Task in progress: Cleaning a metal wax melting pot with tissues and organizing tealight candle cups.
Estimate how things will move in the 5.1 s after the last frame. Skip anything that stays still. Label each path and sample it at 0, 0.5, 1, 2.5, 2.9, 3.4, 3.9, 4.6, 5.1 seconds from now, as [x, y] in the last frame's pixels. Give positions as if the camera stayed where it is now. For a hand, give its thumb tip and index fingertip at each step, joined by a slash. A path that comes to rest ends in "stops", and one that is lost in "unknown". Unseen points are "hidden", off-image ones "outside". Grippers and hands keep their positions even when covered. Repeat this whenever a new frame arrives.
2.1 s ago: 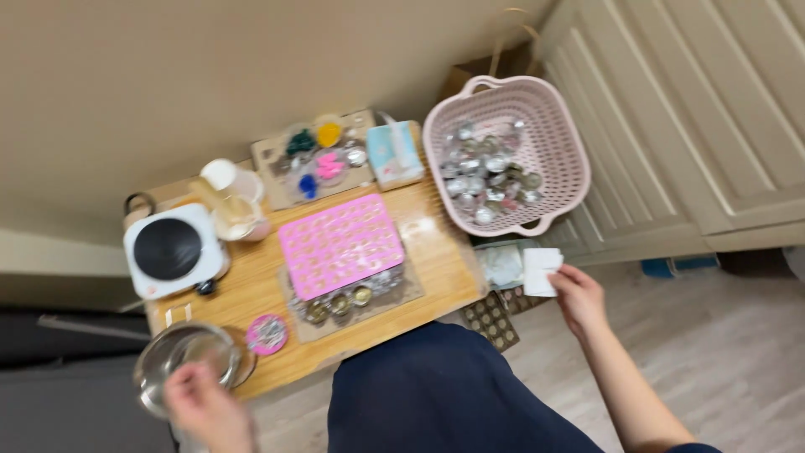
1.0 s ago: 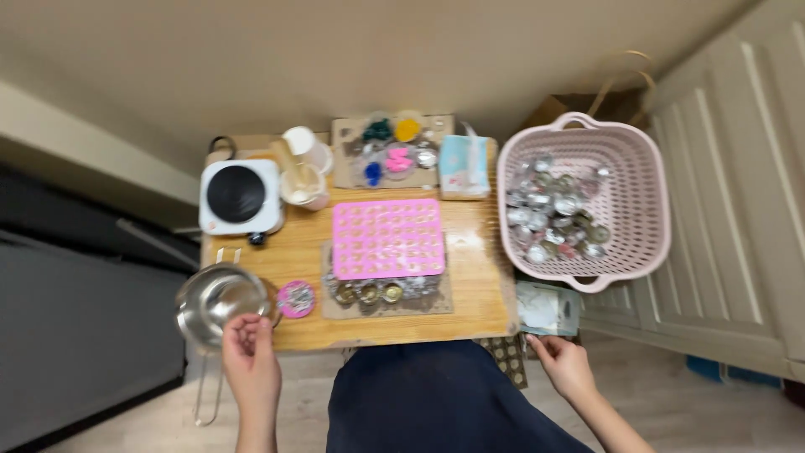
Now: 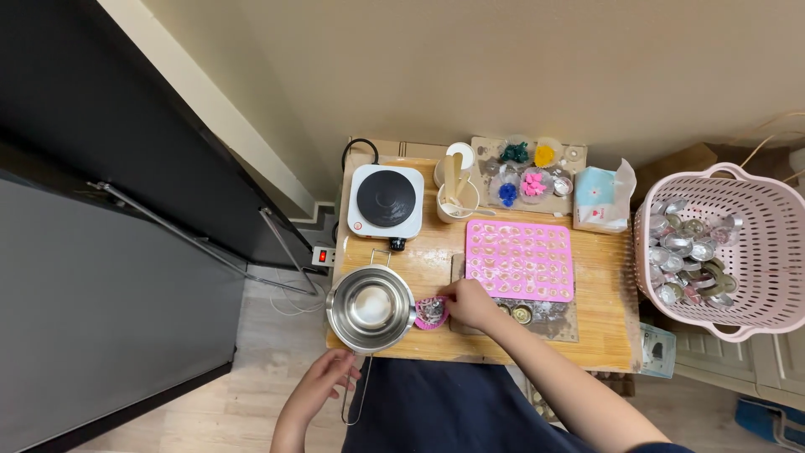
small pink dish of wicks: [430, 312] [493, 250] [500, 158] [488, 158] stops
steel melting pot with wire handle: [370, 308] [368, 307] [370, 310] [367, 310] [370, 312] [371, 312] [388, 305] [409, 300] [417, 300]
left hand: [348, 357]/[354, 359] [371, 379]/[370, 371] [375, 386]/[368, 379] [328, 338]/[338, 332] [339, 358]/[354, 369] [355, 371]/[364, 352] [364, 362]/[372, 340] [377, 355]/[384, 329] [382, 352]/[389, 329]
right hand: [448, 301]/[441, 296] [516, 251]/[510, 250] [517, 166]/[512, 167] [624, 333]/[578, 293] [490, 296]/[486, 280] [428, 323]/[416, 310] [438, 331]/[433, 305] [450, 344]/[451, 308] [455, 345]/[456, 311]

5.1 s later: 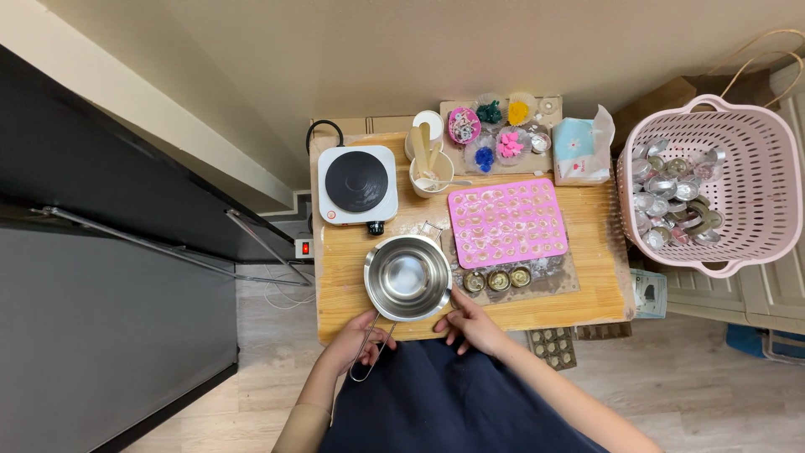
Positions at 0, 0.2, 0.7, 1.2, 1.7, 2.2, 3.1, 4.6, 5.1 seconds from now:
olive green tealight candle: hidden hidden hidden hidden hidden hidden hidden [718, 193] [521, 331]
olive green tealight candle: hidden hidden hidden hidden hidden hidden [711, 197] [768, 206] [611, 286]
left hand: [380, 334]/[385, 310] [384, 334]/[388, 310] [389, 332]/[393, 304] [313, 311]/[315, 295] [622, 249]/[625, 241] [665, 238]/[660, 230] [678, 202]/[678, 193] [713, 213]/[700, 185] [525, 335]/[505, 318]
right hand: [452, 317]/[449, 283] [455, 316]/[452, 283] [459, 313]/[460, 281] [484, 350]/[480, 327] [674, 284]/[645, 291] [686, 217]/[702, 199] [704, 201]/[705, 190] [765, 224]/[772, 196] [616, 297]/[610, 277]

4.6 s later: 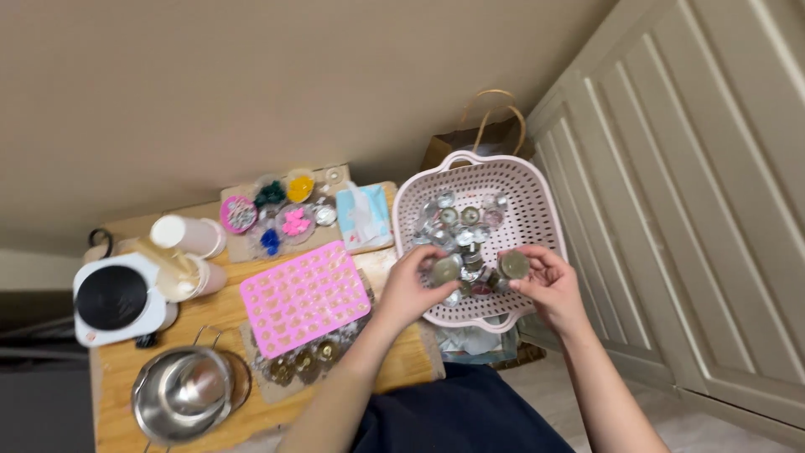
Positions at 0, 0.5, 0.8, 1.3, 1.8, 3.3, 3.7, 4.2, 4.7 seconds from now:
olive green tealight candle: [445, 269] [323, 433] [310, 419] [306, 419] [298, 405] [283, 399] stops
olive green tealight candle: [513, 264] [401, 367] [393, 377] [390, 380] [384, 374] [306, 389] stops
left hand: [457, 285]/[444, 256] [338, 432]/[319, 416] [325, 420]/[308, 408] [322, 417]/[304, 409] [315, 403]/[297, 392] [302, 407]/[273, 397] [361, 376]/[344, 360] [418, 343]/[410, 328] [443, 333]/[424, 287]
right hand: [512, 285]/[515, 252] [406, 379]/[400, 357] [399, 389]/[394, 369] [394, 393]/[392, 369] [388, 389]/[387, 363] [314, 413]/[306, 376] [450, 281]/[453, 270] [464, 253]/[482, 253] [455, 282]/[455, 302]

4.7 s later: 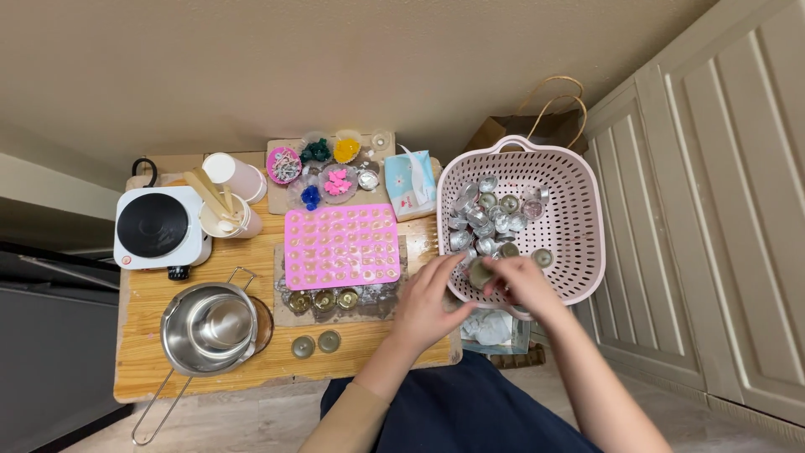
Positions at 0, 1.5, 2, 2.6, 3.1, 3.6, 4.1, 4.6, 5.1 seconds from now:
olive green tealight candle: [481, 272] hidden hidden [341, 333] stops
olive green tealight candle: hidden [398, 335] [381, 337] [357, 333] stops
olive green tealight candle: hidden hidden hidden hidden hidden hidden [418, 286] [384, 341] [354, 342]
olive green tealight candle: [542, 258] [542, 258] [542, 258] [537, 257] [538, 253] [538, 248] [539, 242] [438, 321] [383, 337]
left hand: [474, 304]/[461, 256] [404, 358]/[387, 316] [382, 357]/[378, 330] [502, 283]/[511, 267] [520, 266]/[526, 262] [512, 257]/[525, 247] [427, 301]/[421, 273] [398, 354]/[390, 327] [363, 349]/[329, 320]
right hand: [487, 261]/[483, 282] [406, 331]/[404, 339] [426, 314]/[416, 316] [548, 269]/[539, 244] [548, 254]/[551, 249] [548, 271]/[545, 259] [535, 255]/[548, 235] [440, 336]/[440, 305] [391, 353]/[385, 321]

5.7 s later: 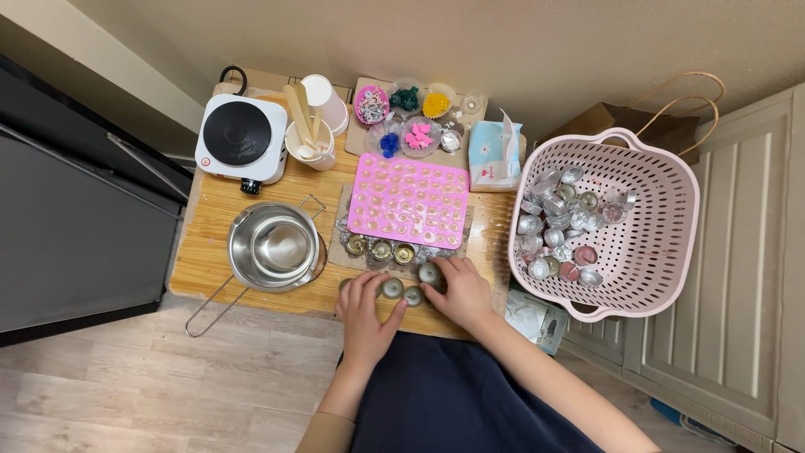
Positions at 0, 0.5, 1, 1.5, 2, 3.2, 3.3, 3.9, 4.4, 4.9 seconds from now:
olive green tealight candle: hidden hidden hidden hidden hidden hidden hidden [663, 172] [421, 285] [355, 323]
olive green tealight candle: [587, 200] [587, 200] [587, 200] [586, 197] [588, 197] [639, 226] [635, 229] [626, 255] [475, 294] [397, 316]
left hand: [406, 302]/[387, 275] [443, 276]/[429, 249] [558, 200]/[566, 194] [549, 187]/[561, 176] [549, 193]/[561, 186] [557, 209]/[581, 197] [564, 204]/[595, 199] [597, 205]/[611, 175] [417, 304]/[408, 279] [371, 326]/[362, 304]
right hand: [424, 287]/[434, 261] [458, 281]/[463, 263] [602, 205]/[600, 183] [581, 221]/[592, 187] [586, 217]/[591, 188] [626, 232]/[649, 219] [626, 236]/[649, 224] [614, 265]/[636, 247] [469, 306]/[475, 278] [401, 332]/[395, 301]

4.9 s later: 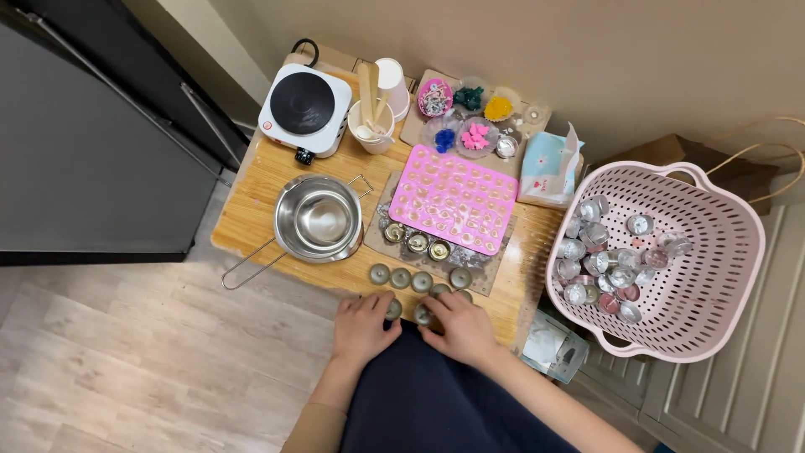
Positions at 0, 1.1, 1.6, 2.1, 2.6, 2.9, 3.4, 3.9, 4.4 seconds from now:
olive green tealight candle: [391, 308] hidden [430, 279] stops
olive green tealight candle: hidden hidden [582, 291] [605, 293] [430, 311] [421, 302] hidden hidden hidden
left hand: [396, 318]/[391, 295] [441, 292]/[439, 278] [473, 293]/[471, 282] [446, 281]/[443, 271] [397, 268]/[393, 260] [398, 272]/[394, 263] [438, 278]/[436, 269] stops
right hand: [425, 330]/[425, 299] [587, 296]/[593, 287] [576, 304]/[588, 284] [595, 308]/[617, 291] [432, 333]/[427, 303] [424, 319]/[421, 290] [610, 276]/[628, 255] [605, 282]/[622, 260] [619, 288]/[626, 277]

